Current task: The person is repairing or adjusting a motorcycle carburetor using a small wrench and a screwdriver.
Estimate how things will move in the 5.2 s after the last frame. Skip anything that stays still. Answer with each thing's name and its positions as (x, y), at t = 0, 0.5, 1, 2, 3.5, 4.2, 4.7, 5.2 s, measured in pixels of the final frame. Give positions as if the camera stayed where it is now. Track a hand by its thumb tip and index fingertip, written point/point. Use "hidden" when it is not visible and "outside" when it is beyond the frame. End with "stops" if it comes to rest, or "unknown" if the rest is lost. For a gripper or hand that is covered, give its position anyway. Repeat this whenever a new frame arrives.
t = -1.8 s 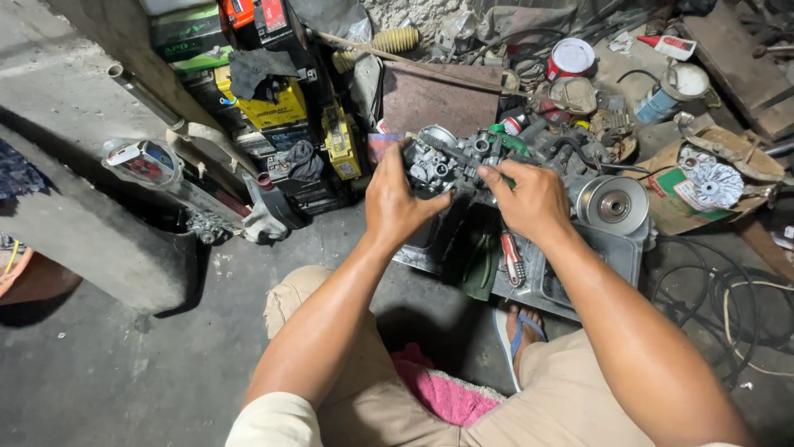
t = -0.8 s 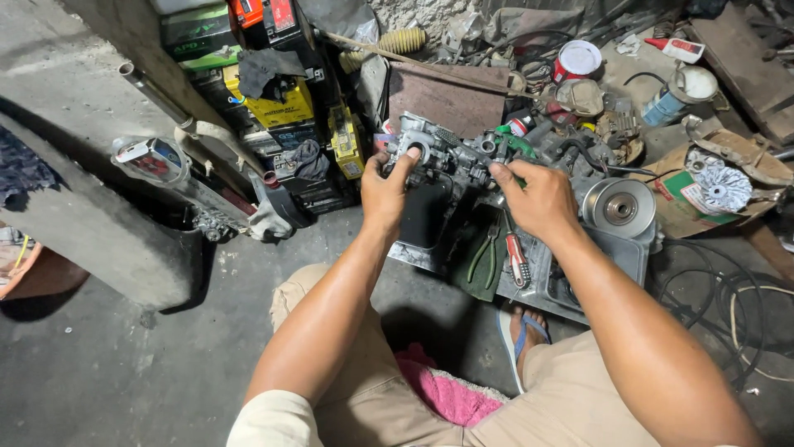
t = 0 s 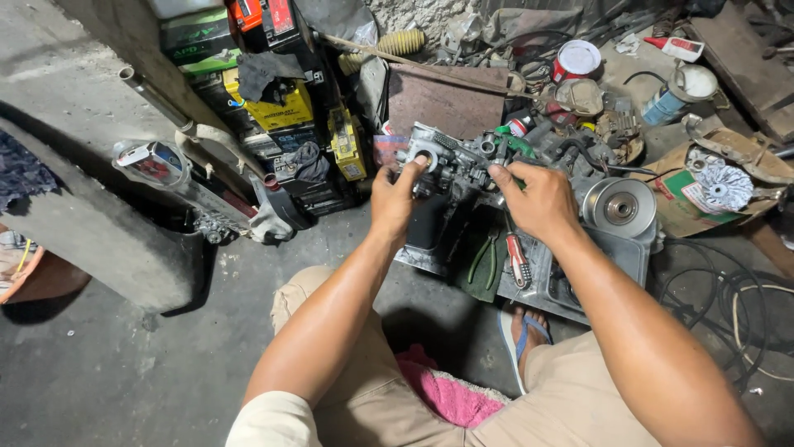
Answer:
silver metal carburetor: (429, 158) (410, 151) (409, 152) (405, 155) (427, 159) (432, 164) (429, 161) (417, 152)
green-handled wire brush: (481, 161) (501, 154) (467, 214) (486, 198) (488, 160) (483, 160) (489, 159) (490, 158)
left hand: (424, 157)/(409, 169) (402, 144)/(401, 162) (392, 139)/(408, 157) (382, 142)/(403, 160) (430, 163)/(405, 168) (448, 171)/(406, 163) (445, 166)/(404, 159) (408, 153)/(388, 165)
right hand: (499, 168)/(508, 189) (513, 162)/(518, 180) (478, 223)/(480, 215) (507, 205)/(506, 200) (500, 168)/(511, 180) (495, 167)/(504, 175) (501, 166)/(508, 175) (503, 167)/(512, 173)

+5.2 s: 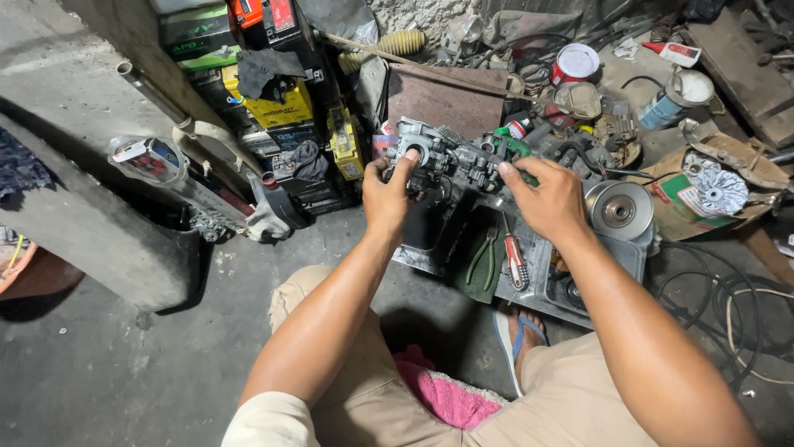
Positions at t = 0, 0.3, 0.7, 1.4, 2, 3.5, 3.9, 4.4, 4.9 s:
silver metal carburetor: (419, 151) (429, 159) (425, 156) (434, 162) (431, 160) (434, 164) (423, 158) (438, 162) (435, 160)
left hand: (411, 153)/(390, 164) (429, 161)/(406, 168) (418, 155)/(400, 166) (434, 165)/(406, 170) (424, 158)/(404, 167) (454, 176)/(411, 162) (434, 160)/(396, 161) (448, 167)/(410, 164) (435, 162)/(404, 166)

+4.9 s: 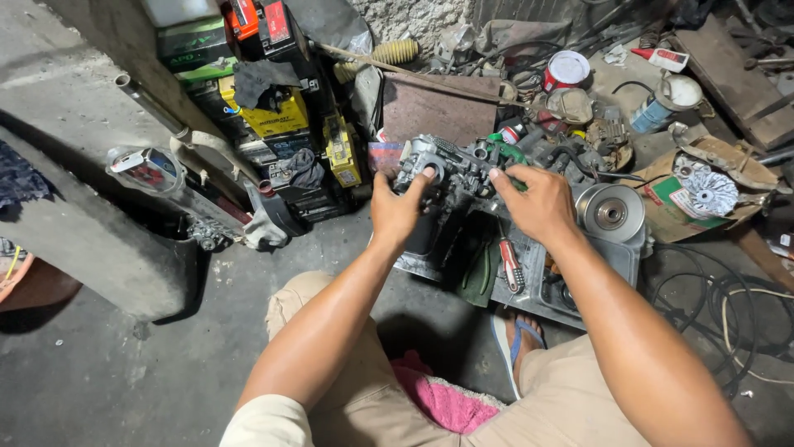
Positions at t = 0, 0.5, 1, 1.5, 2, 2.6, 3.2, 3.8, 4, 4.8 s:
silver metal carburetor: (429, 168) (424, 164) (428, 167) (425, 167) (413, 159) (432, 170) (416, 162) (417, 160) (429, 167) (413, 160)
left hand: (429, 169)/(399, 174) (418, 165)/(393, 175) (430, 170)/(404, 175) (421, 169)/(400, 177) (399, 157)/(393, 172) (435, 174)/(407, 177) (406, 162)/(388, 172) (408, 160)/(390, 169) (427, 171)/(403, 174) (404, 162)/(387, 169)

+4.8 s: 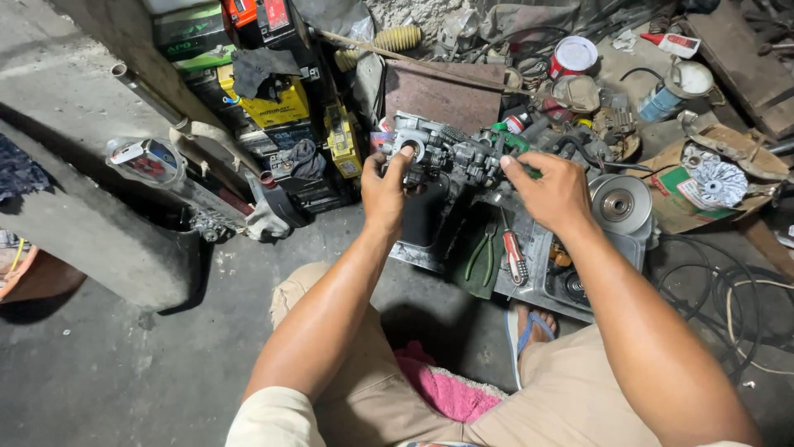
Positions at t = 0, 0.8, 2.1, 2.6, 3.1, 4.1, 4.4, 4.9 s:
silver metal carburetor: (417, 147) (429, 151) (429, 151) (430, 155) (434, 154) (451, 157) (461, 158) (436, 155)
green-handled wire brush: (494, 155) (489, 155) (486, 152) (481, 154) (477, 154) (480, 130) (512, 104) (479, 129)
left hand: (408, 148)/(391, 157) (430, 156)/(402, 156) (431, 159)/(400, 157) (448, 167)/(407, 152) (459, 189)/(412, 134) (460, 216)/(460, 150) (482, 203)/(442, 130) (439, 152)/(432, 160)
right hand: (509, 166)/(518, 171) (505, 165)/(512, 172) (500, 159)/(510, 169) (497, 162)/(507, 173) (490, 165)/(501, 171) (477, 152)/(486, 165) (492, 137)/(491, 149) (470, 148)/(470, 154)

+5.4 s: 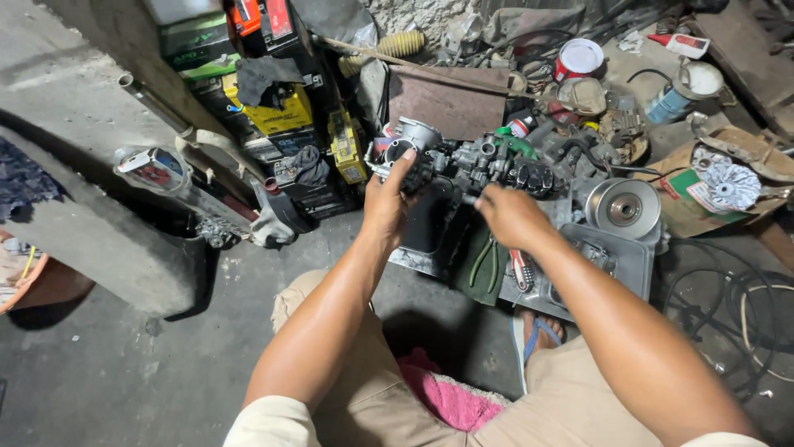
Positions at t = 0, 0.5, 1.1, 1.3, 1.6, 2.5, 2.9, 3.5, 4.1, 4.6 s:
green-handled wire brush: (466, 197) (470, 201) (483, 162) stops
left hand: (414, 150)/(409, 158) (405, 143)/(400, 154) (430, 151)/(400, 159) (442, 161)/(407, 165) (448, 167)/(393, 158) (409, 143)/(413, 155) (402, 148)/(419, 163) (399, 145)/(422, 164) stops
right hand: (482, 208)/(485, 207) (490, 205)/(492, 206) (500, 168)/(503, 176) stops

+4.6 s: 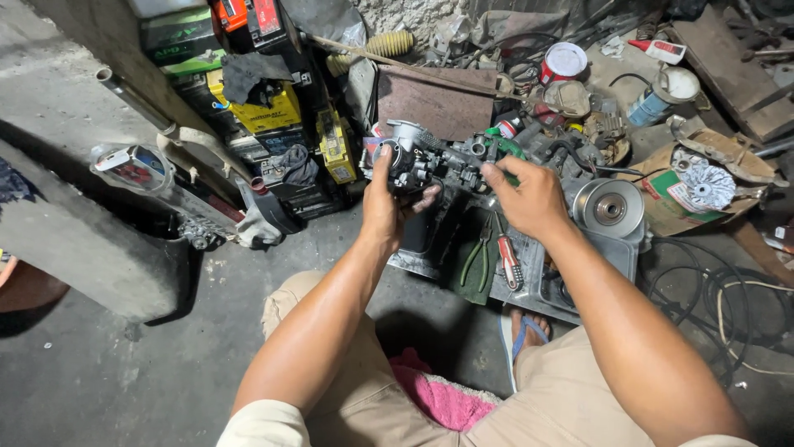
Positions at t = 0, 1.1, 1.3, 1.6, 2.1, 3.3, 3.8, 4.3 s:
left hand: (388, 144)/(412, 163) (382, 145)/(410, 161) (378, 144)/(408, 159) (373, 141)/(410, 156) (403, 149)/(404, 157) (444, 178)/(377, 144) stops

